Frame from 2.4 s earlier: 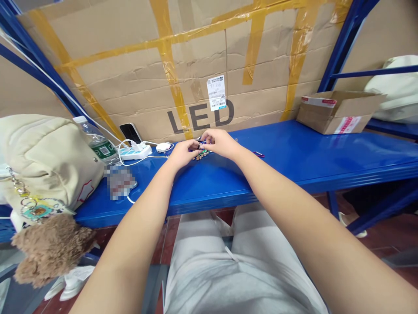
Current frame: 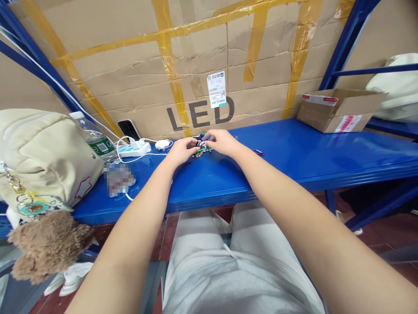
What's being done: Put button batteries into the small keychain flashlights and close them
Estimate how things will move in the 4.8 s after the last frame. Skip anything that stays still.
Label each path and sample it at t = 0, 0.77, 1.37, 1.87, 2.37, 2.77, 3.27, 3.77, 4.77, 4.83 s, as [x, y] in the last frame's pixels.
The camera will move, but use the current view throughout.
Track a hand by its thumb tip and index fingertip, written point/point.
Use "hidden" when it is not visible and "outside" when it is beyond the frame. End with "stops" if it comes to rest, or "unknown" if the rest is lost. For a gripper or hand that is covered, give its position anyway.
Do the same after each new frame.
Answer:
dark blue keychain flashlight: [199, 144] [198, 145] [198, 146] [198, 147] [199, 147] [201, 145] [203, 143] [207, 140] stops
flashlight end cap with key clasp: hidden hidden [225, 138] [223, 141] [218, 137] [206, 137] [205, 138] [210, 139] stops
left hand: [200, 149]/[200, 146] [199, 149]/[200, 146] [200, 150]/[201, 147] [200, 152]/[202, 148] [202, 152]/[203, 149] [203, 150]/[205, 148] [205, 144]/[207, 146] [205, 143]/[208, 144] [204, 143]/[207, 139] [204, 143]/[207, 139]
right hand: [207, 144]/[203, 142] [209, 146]/[210, 149] [228, 142]/[223, 141] [223, 143]/[221, 143] [218, 138]/[217, 136] [206, 139]/[206, 136] [209, 137]/[204, 135] [209, 140]/[209, 137] stops

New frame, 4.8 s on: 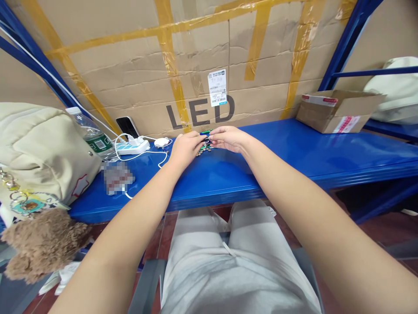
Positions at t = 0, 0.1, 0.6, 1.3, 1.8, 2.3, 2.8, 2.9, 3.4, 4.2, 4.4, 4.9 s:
dark blue keychain flashlight: [206, 140] [206, 140] [203, 140] [205, 140] [206, 140] [197, 139] [197, 140] [197, 141] [199, 140] stops
left hand: [204, 142]/[207, 137] [204, 141]/[207, 137] [203, 142]/[207, 137] [205, 144]/[209, 139] [205, 142]/[209, 138] [202, 139]/[204, 136] [202, 140]/[204, 137] [203, 140]/[205, 138] [202, 140]/[203, 140] [201, 141]/[202, 146] [202, 142]/[200, 147] [202, 140]/[198, 144]
right hand: [210, 138]/[210, 134] [210, 138]/[210, 135] [207, 135]/[206, 136] [206, 136]/[214, 142] [205, 132]/[216, 141] unknown

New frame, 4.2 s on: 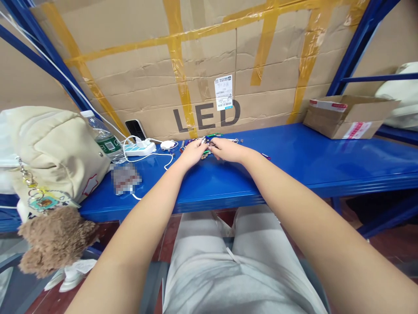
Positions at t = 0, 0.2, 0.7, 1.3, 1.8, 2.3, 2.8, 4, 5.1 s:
left hand: [206, 145]/[207, 149] [207, 145]/[206, 150] [208, 144]/[204, 148] [208, 146]/[209, 153] [206, 138]/[205, 145] [186, 135]/[191, 136] [188, 155]/[190, 151] [179, 148]/[183, 151] [199, 153]/[197, 152]

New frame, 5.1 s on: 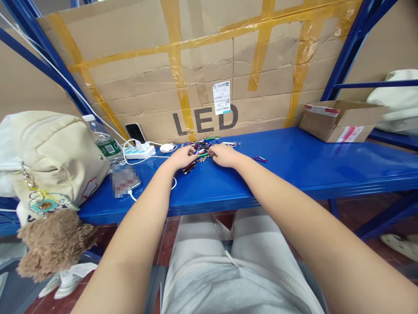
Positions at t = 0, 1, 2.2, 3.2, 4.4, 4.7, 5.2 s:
left hand: [198, 156]/[196, 155] [203, 154]/[202, 157] [206, 154]/[204, 152] [206, 153]/[203, 150] [207, 155]/[206, 151] [205, 153]/[204, 150] [200, 150]/[198, 147]
right hand: [214, 155]/[208, 155] [213, 155]/[206, 157] [213, 152]/[208, 148] [214, 160]/[209, 155] [208, 149]/[203, 146] [207, 151]/[203, 148] [209, 159]/[208, 163]

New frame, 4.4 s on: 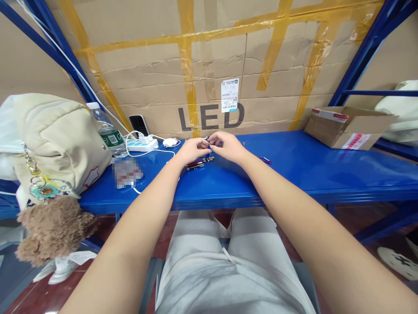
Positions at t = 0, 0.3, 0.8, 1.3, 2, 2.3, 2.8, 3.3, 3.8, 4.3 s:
left hand: [211, 152]/[211, 148] [210, 150]/[208, 146] [204, 147]/[202, 143] [205, 148]/[203, 144] [208, 151]/[207, 147] stops
right hand: [213, 146]/[209, 142] [212, 148]/[208, 145] [213, 156]/[212, 160] [214, 156]/[213, 160] [212, 151]/[213, 155] [211, 146]/[210, 148] [217, 148]/[217, 148] [216, 157]/[217, 158] [211, 146]/[211, 145] [244, 143]/[239, 140]

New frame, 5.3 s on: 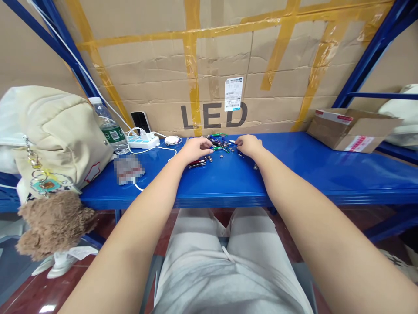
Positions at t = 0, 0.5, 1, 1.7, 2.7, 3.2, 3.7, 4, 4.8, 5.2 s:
blue keychain flashlight: [210, 146] [212, 145] [213, 141] [215, 139] [213, 140] [218, 143] [215, 140] [214, 140] [212, 142] [212, 145]
flashlight end cap with key clasp: [237, 142] [218, 138] [217, 138] [218, 139] [218, 140] [221, 144] [218, 140] [218, 139] [216, 142] [217, 143]
left hand: [213, 151]/[213, 148] [214, 151]/[215, 148] [215, 144]/[216, 142] [215, 140]/[215, 141] [213, 144]/[215, 141] [215, 144]/[218, 145] [217, 143]/[220, 141] [219, 145]/[221, 143] [215, 144]/[217, 146] [215, 148]/[218, 146]
right hand: [240, 147]/[234, 145] [219, 141]/[218, 138] [216, 139]/[216, 136] [217, 139]/[216, 135] [218, 139]/[216, 143] [217, 143]/[222, 147] [217, 136]/[224, 144] [218, 136]/[224, 145] [218, 142]/[218, 144] [217, 143]/[221, 150]

